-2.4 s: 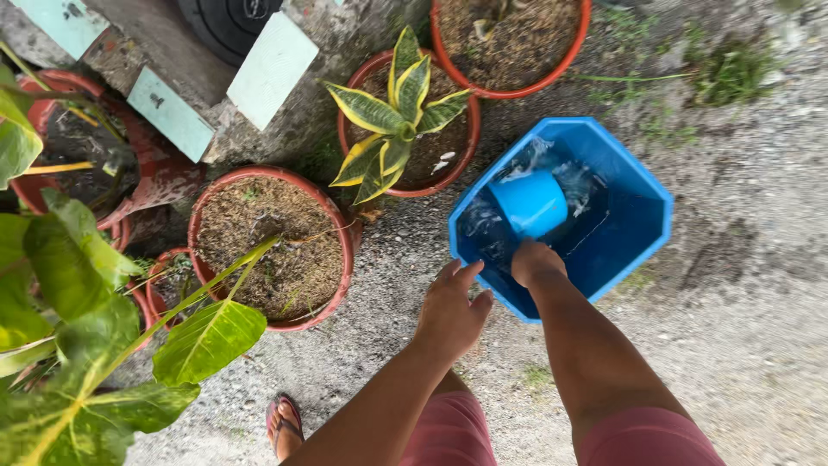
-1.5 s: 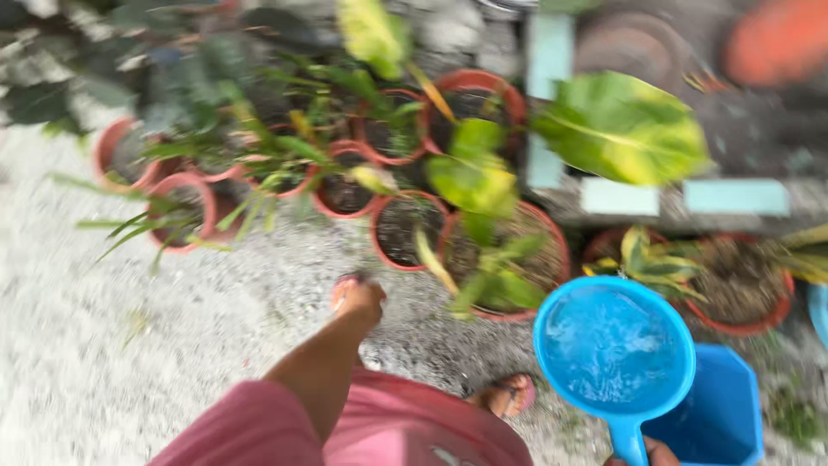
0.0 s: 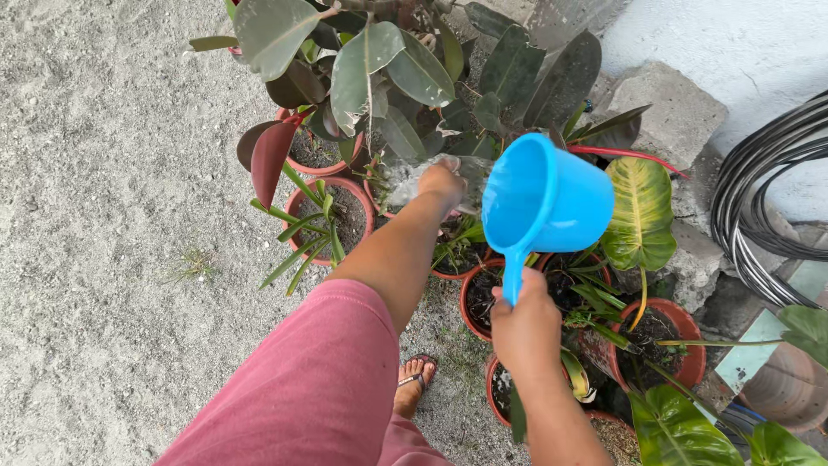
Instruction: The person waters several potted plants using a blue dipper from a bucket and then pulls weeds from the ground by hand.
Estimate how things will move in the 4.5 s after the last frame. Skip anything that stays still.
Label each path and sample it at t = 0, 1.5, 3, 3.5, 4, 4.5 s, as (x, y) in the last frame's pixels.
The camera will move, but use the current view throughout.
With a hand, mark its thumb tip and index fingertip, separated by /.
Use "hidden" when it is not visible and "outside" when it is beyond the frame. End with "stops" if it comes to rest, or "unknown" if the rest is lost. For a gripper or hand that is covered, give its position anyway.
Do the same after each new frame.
blue plastic dipper: (543, 201) (716, 418) outside outside outside outside
left hand: (459, 182)/(453, 165) (398, 308)/(404, 293) outside outside outside outside
right hand: (502, 301)/(514, 273) outside outside outside outside outside

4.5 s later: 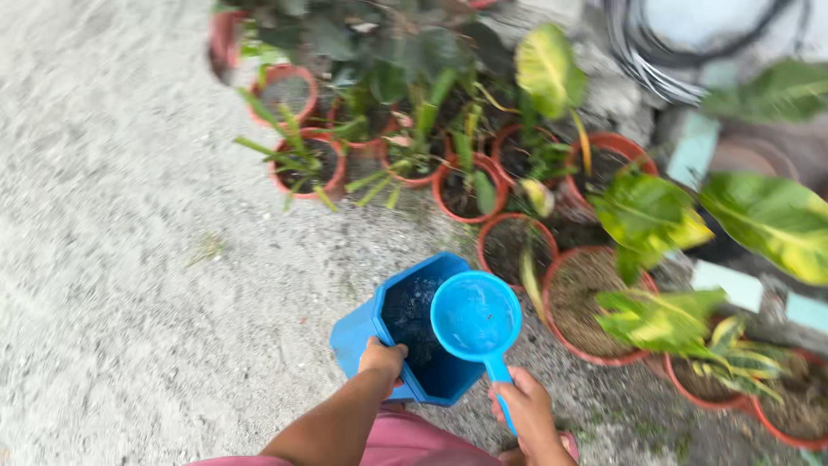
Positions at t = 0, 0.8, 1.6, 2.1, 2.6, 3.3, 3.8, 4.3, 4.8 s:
blue plastic dipper: (476, 318) (317, 155) (242, 68) (56, 30) outside outside outside outside outside
blue octagonal bucket: (414, 330) (149, 230) (48, 110) outside outside outside outside outside outside
left hand: (406, 348)/(389, 348) (112, 225)/(107, 240) (26, 96)/(31, 114) outside outside outside outside outside outside
right hand: (497, 384)/(492, 381) (327, 174)/(323, 177) (197, 91)/(225, 81) (78, 52)/(81, 49) outside/(64, 7) outside outside outside outside

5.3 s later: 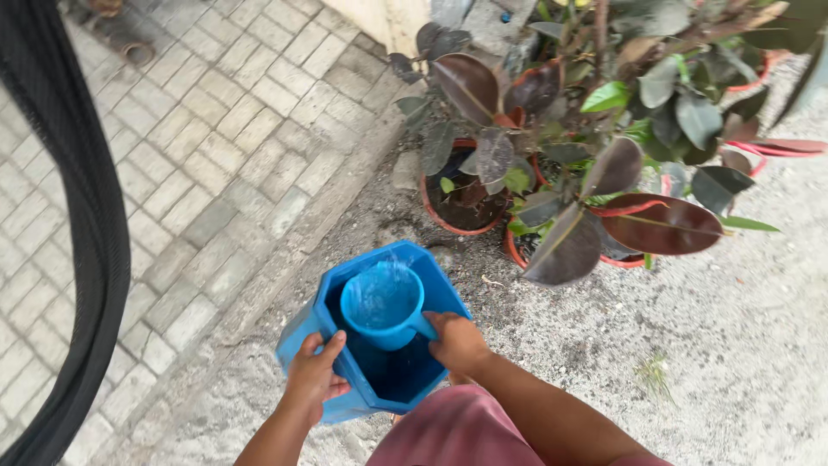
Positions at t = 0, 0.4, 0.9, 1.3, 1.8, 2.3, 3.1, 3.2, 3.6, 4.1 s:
blue plastic dipper: (383, 304) (439, 248) (404, 298) (471, 295) (476, 392) (638, 424) outside outside outside outside
blue octagonal bucket: (378, 337) (351, 352) (340, 344) (354, 356) (442, 383) outside outside outside outside outside
left hand: (343, 334)/(337, 339) (319, 351)/(315, 360) (296, 357)/(293, 365) (322, 361)/(316, 361) (427, 373)/(415, 360) (812, 447)/(769, 429) outside outside outside outside
right hand: (433, 348)/(427, 315) (468, 284)/(473, 265) (440, 350)/(444, 318) (507, 339)/(503, 338) (525, 455)/(520, 449) (657, 449)/outside outside outside outside outside

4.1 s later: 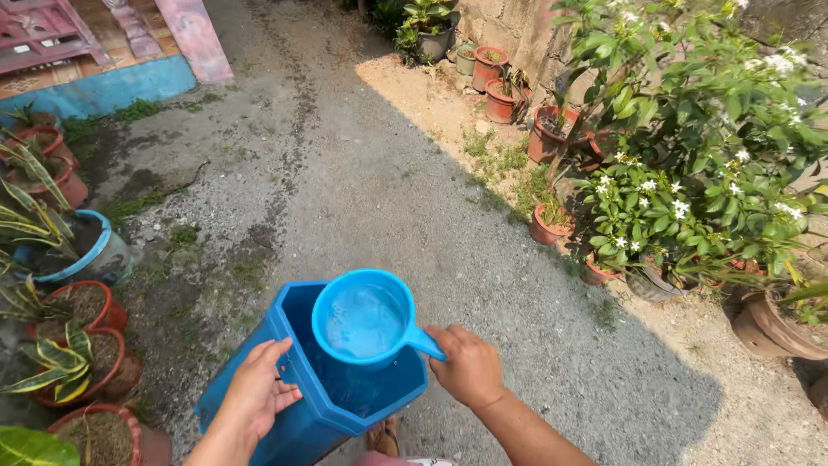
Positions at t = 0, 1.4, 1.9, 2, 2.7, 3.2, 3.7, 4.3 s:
blue plastic dipper: (366, 318) (485, 27) (554, 25) (565, 15) outside (434, 8) outside (505, 5)
blue octagonal bucket: (323, 373) (412, 17) outside outside outside outside outside outside
left hand: (289, 333)/(288, 332) (405, 2)/(400, 10) outside outside outside outside outside outside
right hand: (432, 352)/(426, 328) (491, 43)/(498, 43) (558, 39)/(556, 42) (566, 29)/(564, 33) outside (450, 10)/(450, 15) outside/(475, 0) (503, 13)/(500, 17)

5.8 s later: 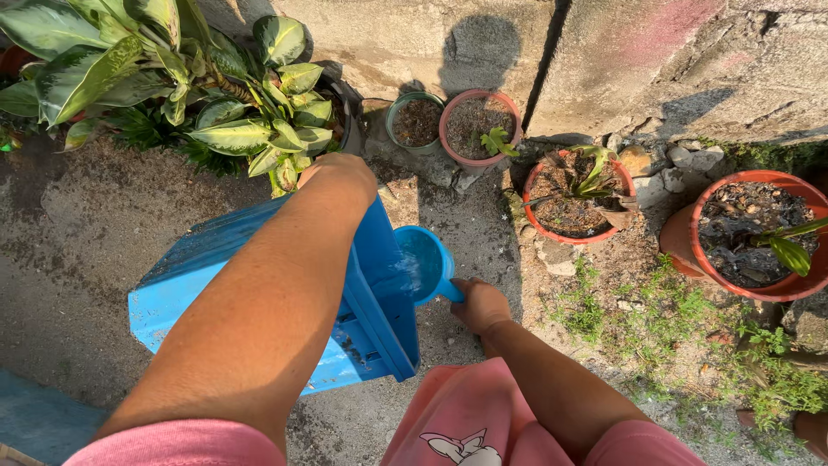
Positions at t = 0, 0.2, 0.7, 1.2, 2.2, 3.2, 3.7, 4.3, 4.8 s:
blue plastic dipper: (420, 264) (420, 265) (454, 232) (508, 157) (212, 190) (155, 231) stops
blue octagonal bucket: (298, 291) (291, 295) (336, 259) (256, 251) (113, 240) outside outside outside outside
left hand: (355, 184)/(351, 171) (363, 171)/(358, 159) (297, 185)/(292, 162) (220, 267)/(200, 253) (60, 271)/(57, 265) outside outside outside outside
right hand: (454, 311)/(451, 283) (454, 312)/(453, 284) (468, 263)/(480, 255) (498, 124)/(510, 114) (218, 191)/(228, 185) outside outside outside outside

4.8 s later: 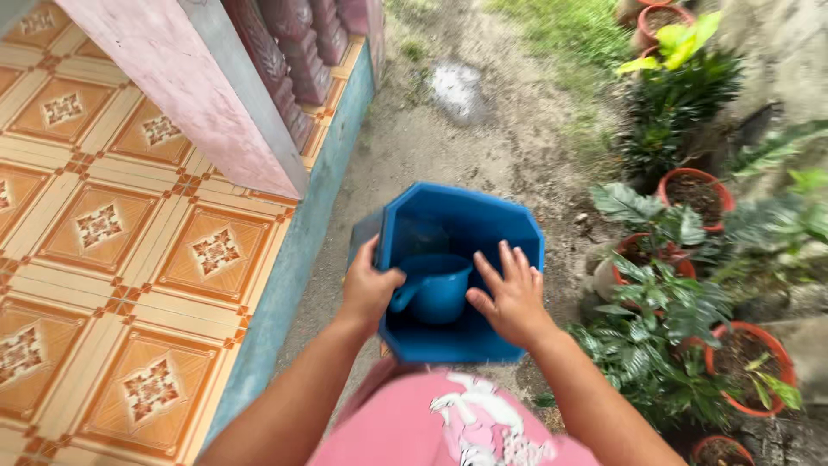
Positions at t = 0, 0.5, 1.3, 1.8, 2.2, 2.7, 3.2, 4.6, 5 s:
blue octagonal bucket: (453, 274) (459, 114) outside outside outside outside outside outside outside
left hand: (402, 270)/(385, 230) (426, 105)/(413, 78) outside outside outside outside outside outside outside
right hand: (468, 295)/(478, 256) (480, 143)/(490, 121) outside/(533, 3) outside outside outside outside outside outside

